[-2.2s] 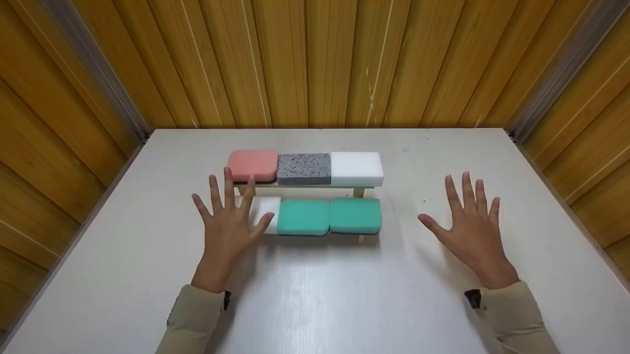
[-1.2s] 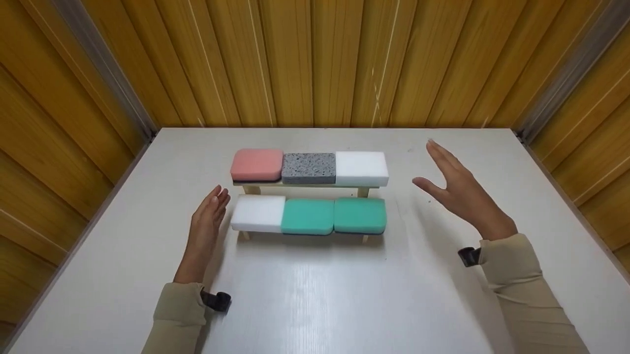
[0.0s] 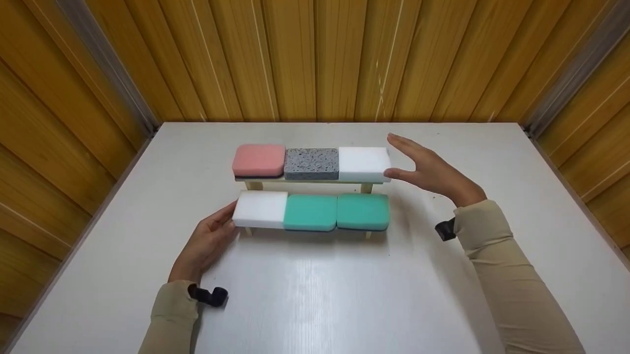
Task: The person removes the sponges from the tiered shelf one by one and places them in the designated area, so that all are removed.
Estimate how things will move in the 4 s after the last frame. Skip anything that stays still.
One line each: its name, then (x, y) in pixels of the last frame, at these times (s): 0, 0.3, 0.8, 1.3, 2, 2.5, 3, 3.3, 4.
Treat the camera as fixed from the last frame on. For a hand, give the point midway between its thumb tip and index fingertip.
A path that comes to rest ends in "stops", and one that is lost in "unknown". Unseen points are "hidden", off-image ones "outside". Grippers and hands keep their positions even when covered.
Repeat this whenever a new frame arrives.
white sponge: (364, 164) (364, 164) (365, 164) (368, 165) (380, 162) (391, 157) (402, 153) (408, 154) (410, 165)

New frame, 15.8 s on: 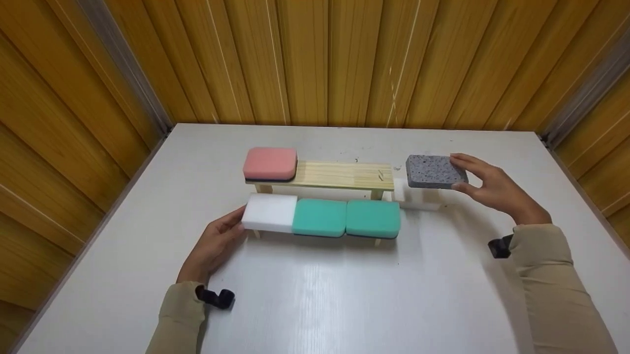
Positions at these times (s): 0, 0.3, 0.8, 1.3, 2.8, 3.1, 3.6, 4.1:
gray speckled sponge: (436, 171) (445, 175) (457, 178) (463, 181) (468, 195) (467, 198) stops
right hand: (456, 176) (464, 179) (478, 182) (483, 185) (487, 198) (484, 200) (483, 204) (482, 205)

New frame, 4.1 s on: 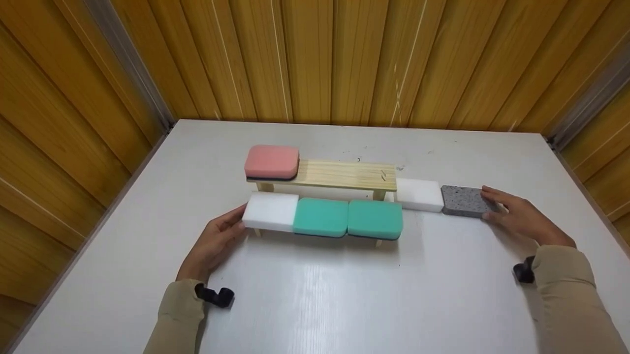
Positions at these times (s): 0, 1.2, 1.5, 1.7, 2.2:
right hand: (486, 207) (484, 191) (477, 187) (470, 185) (449, 177)

